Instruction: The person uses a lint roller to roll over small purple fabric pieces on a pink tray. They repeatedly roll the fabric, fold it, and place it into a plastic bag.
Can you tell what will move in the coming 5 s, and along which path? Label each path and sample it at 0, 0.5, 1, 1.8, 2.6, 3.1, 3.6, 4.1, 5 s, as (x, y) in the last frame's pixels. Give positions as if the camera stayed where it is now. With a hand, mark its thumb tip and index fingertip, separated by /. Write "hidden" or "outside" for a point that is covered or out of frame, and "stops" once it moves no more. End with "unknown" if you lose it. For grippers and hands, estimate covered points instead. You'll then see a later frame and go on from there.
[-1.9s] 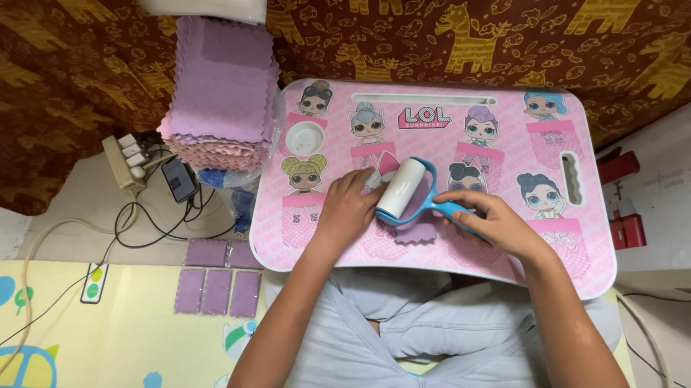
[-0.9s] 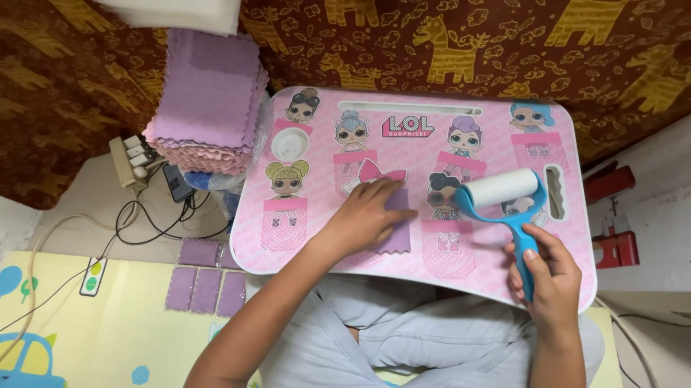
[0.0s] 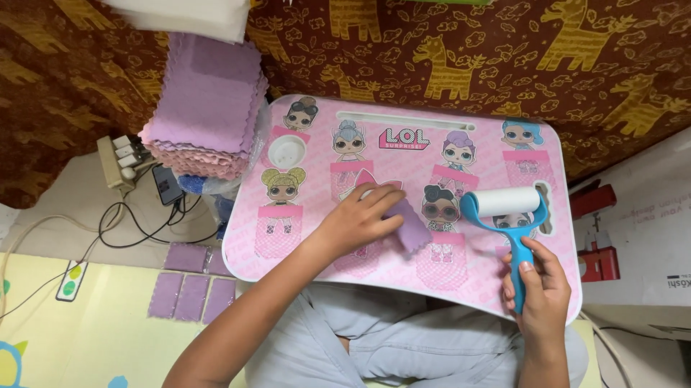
blue-handled lint roller: (509, 207) (490, 213) (392, 226) (395, 235) (397, 235) (383, 205) (371, 198) (407, 230) (397, 226)
folded purple fabric piece: (408, 223) (387, 223) stops
left hand: (389, 210)/(391, 219) (352, 225)/(364, 213) (344, 222)/(354, 191) (347, 225)/(359, 196) (346, 225)/(357, 190) (346, 219)/(362, 193) (338, 218)/(350, 184) (348, 222)/(362, 196) (344, 220)/(351, 191)
right hand: (523, 263)/(524, 241) (509, 271)/(510, 247) (423, 271)/(418, 253) (409, 290)/(412, 266) (430, 280)/(423, 260) (433, 227)/(417, 215) (414, 224)/(400, 208) (436, 272)/(427, 252) (412, 277)/(410, 250)

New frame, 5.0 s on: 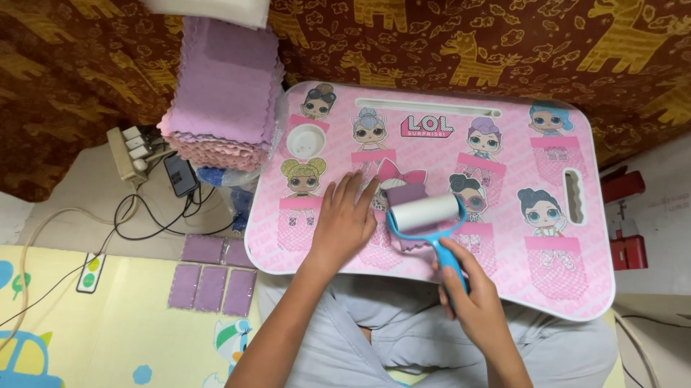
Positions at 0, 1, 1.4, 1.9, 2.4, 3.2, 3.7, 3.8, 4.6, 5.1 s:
blue-handled lint roller: (426, 218) (401, 193) (431, 207) (412, 203) (466, 238) outside outside stops
left hand: (368, 212)/(376, 181) (362, 209)/(375, 175) (371, 218)/(388, 189) (370, 217)/(380, 181) (373, 220)/(392, 192) (374, 217)/(394, 193) (373, 218)/(395, 193) (376, 216)/(394, 194) outside outside
right hand: (444, 269)/(440, 242) (449, 217)/(432, 201) (479, 230)/(461, 219) (442, 242)/(431, 223) (505, 300)/(501, 269) outside (479, 83)/(399, 82) (436, 181)/(385, 183) (434, 234)/(442, 193) (438, 234)/(446, 194)

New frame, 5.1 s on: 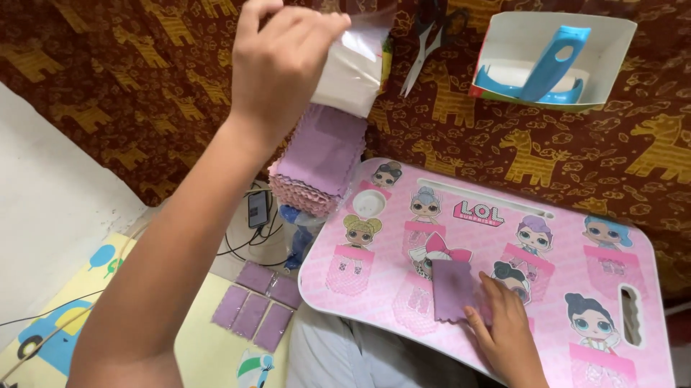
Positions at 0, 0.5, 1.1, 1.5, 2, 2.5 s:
folded purple fabric piece: (455, 290) (455, 290) (455, 290) (455, 290) (454, 297) (465, 309)
clear plastic bag: (362, 38) (435, 200) (439, 276) (412, 293) (415, 294) (424, 297)
left hand: (333, 24)/(345, 23) (429, 257)/(439, 247) (431, 270)/(411, 236) (422, 259)/(427, 259) (416, 262)/(421, 263) (429, 263)/(434, 261)
right hand: (468, 310)/(481, 274) (483, 290)/(481, 244) (462, 283)/(464, 264) (492, 275)/(492, 254) (460, 288)/(469, 258) (478, 298)/(489, 286)

